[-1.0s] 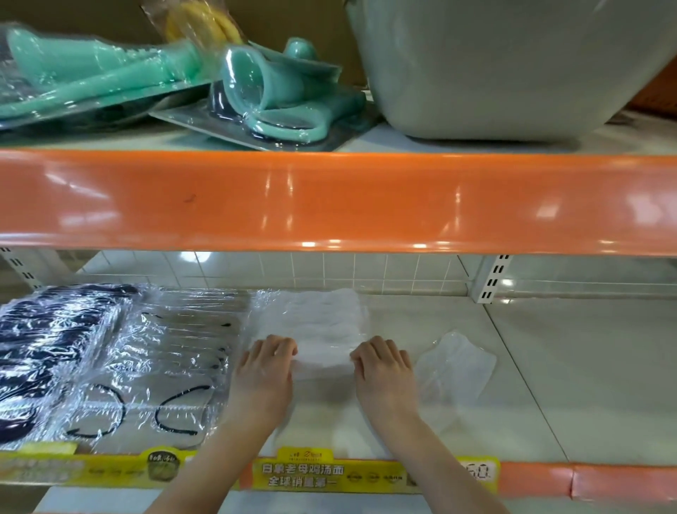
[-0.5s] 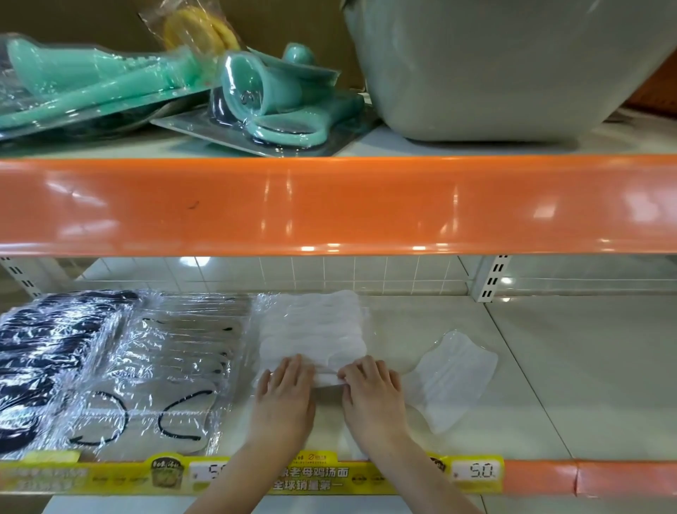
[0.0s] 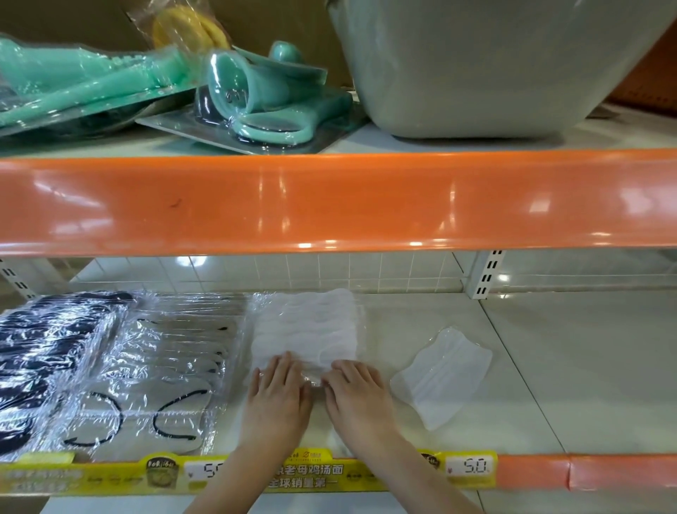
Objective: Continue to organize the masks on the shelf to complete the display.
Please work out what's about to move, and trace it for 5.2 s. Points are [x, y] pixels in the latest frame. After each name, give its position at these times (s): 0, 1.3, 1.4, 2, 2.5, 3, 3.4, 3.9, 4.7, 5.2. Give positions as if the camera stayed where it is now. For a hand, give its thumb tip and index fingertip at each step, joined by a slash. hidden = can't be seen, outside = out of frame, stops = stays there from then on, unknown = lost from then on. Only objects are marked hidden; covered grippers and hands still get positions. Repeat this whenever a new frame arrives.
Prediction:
white wrapped face mask: [308, 362] [320, 370] [320, 370] [320, 370] [320, 370] hidden hidden hidden hidden hidden
white wrapped face mask: [443, 377] [450, 369] [449, 370] [460, 362] [415, 360] [324, 349] [322, 366] [320, 305] [316, 363] [312, 378]
left hand: [302, 387]/[294, 379] [431, 422]/[430, 395] [438, 440]/[431, 396] [419, 371]/[429, 357] [414, 386]/[386, 368] [280, 339]/[289, 338] [275, 368]/[284, 370] [302, 338]/[304, 343] [326, 382]/[318, 351] [323, 395]/[302, 350]
right hand: [328, 387]/[324, 393] [431, 414]/[444, 399] [429, 425]/[444, 399] [447, 416]/[445, 381] [456, 359]/[441, 350] [379, 369]/[359, 347] [366, 378]/[360, 378] [371, 308]/[389, 293] [355, 347]/[362, 351] [343, 384]/[342, 363]

